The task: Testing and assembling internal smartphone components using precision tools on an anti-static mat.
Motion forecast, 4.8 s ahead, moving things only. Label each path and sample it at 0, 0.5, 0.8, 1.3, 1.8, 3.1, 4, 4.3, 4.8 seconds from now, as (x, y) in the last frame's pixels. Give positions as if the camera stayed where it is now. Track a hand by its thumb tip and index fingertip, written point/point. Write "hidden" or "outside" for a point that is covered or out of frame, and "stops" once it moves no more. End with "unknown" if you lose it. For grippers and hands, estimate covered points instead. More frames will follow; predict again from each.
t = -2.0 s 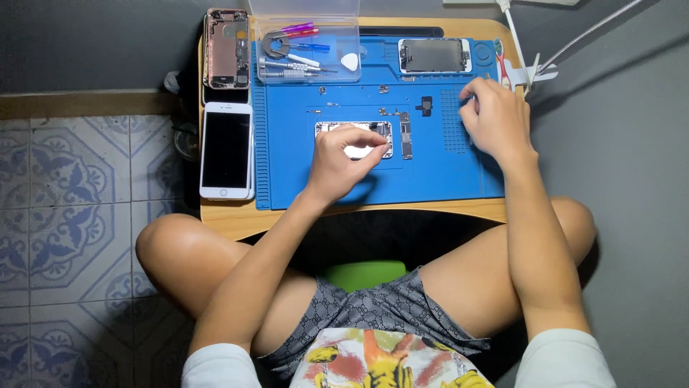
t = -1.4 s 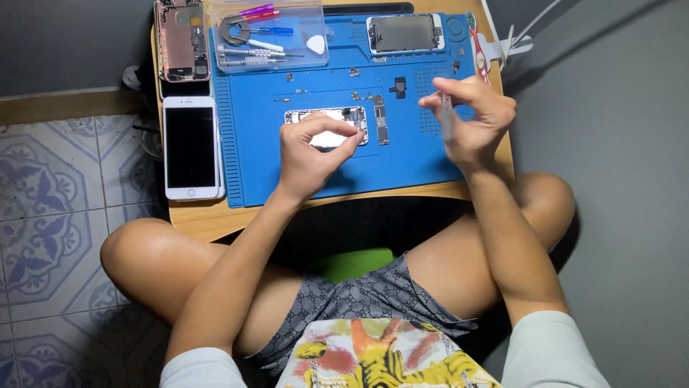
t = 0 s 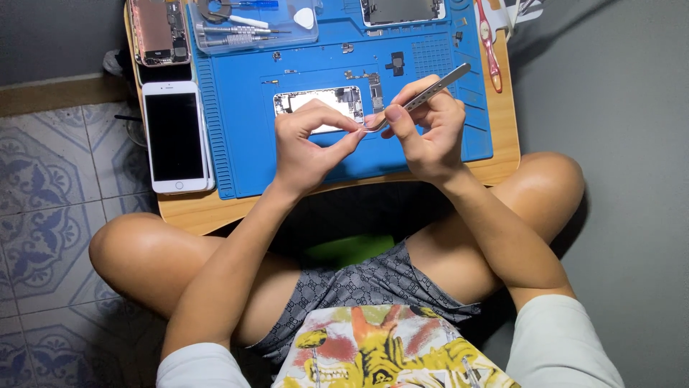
metal tweezers: (422, 97) (418, 105) (417, 106) (412, 107) (414, 108) (366, 158) (381, 145) (388, 143) (454, 54)
left hand: (361, 130)/(356, 128) (360, 130)/(356, 132) (360, 127)/(357, 132) (358, 129)/(357, 133) (360, 126)/(358, 131) (340, 134)/(328, 116) (341, 135)/(330, 113) (342, 134)/(331, 114) (340, 125)/(330, 117)
right hand: (384, 104)/(388, 104) (380, 113)/(386, 114) (379, 112)/(385, 113) (377, 112)/(381, 114) (379, 114)/(381, 117) (347, 164)/(346, 158) (357, 152)/(358, 148) (363, 149)/(364, 142) (454, 54)/(446, 39)

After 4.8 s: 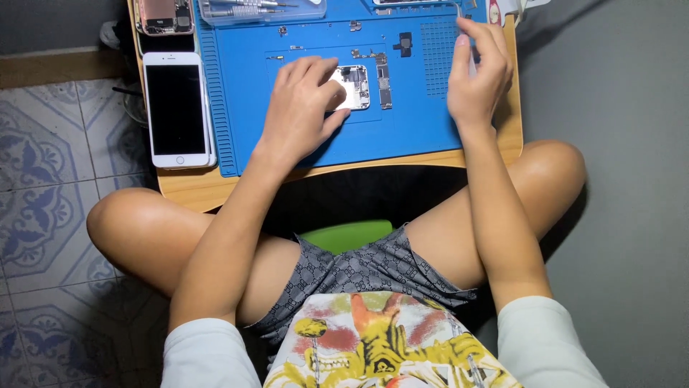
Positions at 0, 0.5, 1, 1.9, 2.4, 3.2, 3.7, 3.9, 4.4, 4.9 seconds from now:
metal tweezers: (465, 38) (451, 42) (446, 39) (445, 46) stops
small blue screwdriver: hidden hidden outside outside outside (418, 57) (405, 54) (378, 60) (366, 68) (366, 69)
left hand: (343, 110)/(333, 101) (340, 106)/(348, 86) (339, 106)/(344, 89) (340, 110)/(343, 92) (338, 109)/(343, 90) (339, 113)/(349, 88) stops
right hand: (464, 40)/(456, 23) (449, 39)/(448, 23) (447, 46)/(446, 30) outside outside (412, 55)/(420, 45) (398, 54)/(415, 35) (367, 66)/(387, 46) (364, 66)/(377, 47) (363, 67)/(377, 50)

